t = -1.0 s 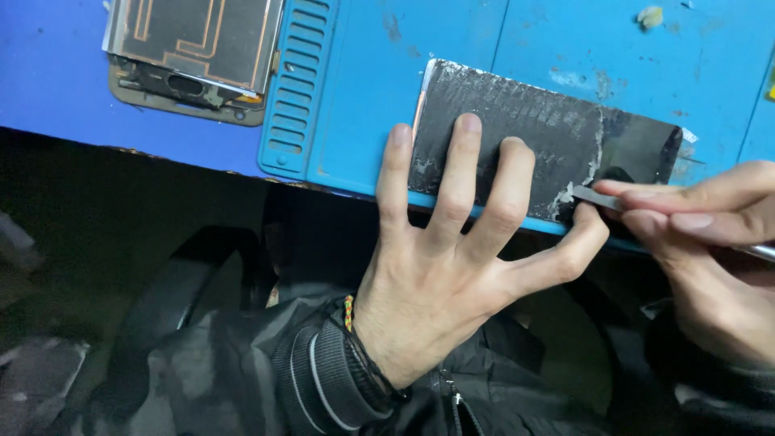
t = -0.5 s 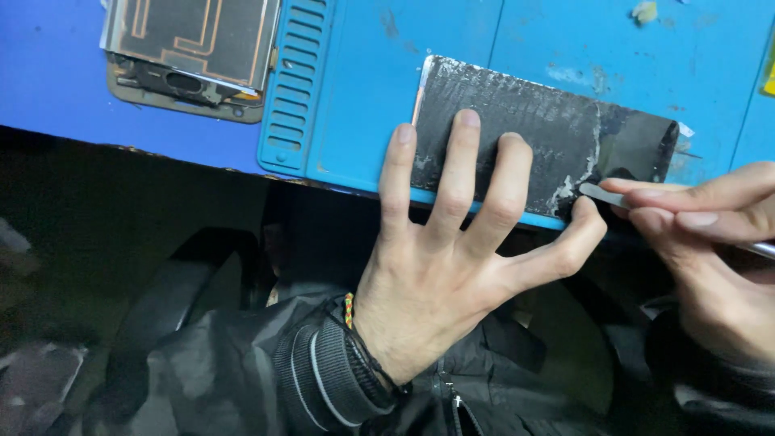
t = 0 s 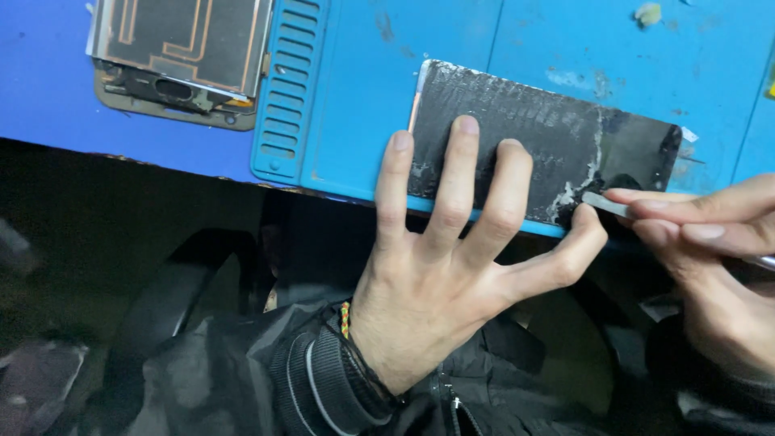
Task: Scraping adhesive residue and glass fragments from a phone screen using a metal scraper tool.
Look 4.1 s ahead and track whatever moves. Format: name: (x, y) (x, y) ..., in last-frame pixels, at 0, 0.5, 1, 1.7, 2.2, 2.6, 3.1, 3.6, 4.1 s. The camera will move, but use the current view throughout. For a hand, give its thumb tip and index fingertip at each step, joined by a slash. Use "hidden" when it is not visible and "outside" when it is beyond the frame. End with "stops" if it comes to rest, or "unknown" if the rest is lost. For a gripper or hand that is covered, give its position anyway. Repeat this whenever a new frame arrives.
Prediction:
left hand: (484, 215)/(584, 199) (493, 214)/(584, 199) (488, 215)/(584, 199) (490, 213)/(583, 200) (499, 208)/(585, 199) (493, 211)/(583, 199) (493, 218)/(589, 200) (501, 216)/(587, 201) (492, 219)/(591, 202)
right hand: (661, 228)/(695, 217) (662, 227)/(691, 216) (654, 224)/(675, 229) (647, 220)/(654, 229) (670, 223)/(704, 202) (650, 223)/(668, 227) (655, 218)/(693, 215) (649, 220)/(686, 223) (653, 220)/(686, 225)

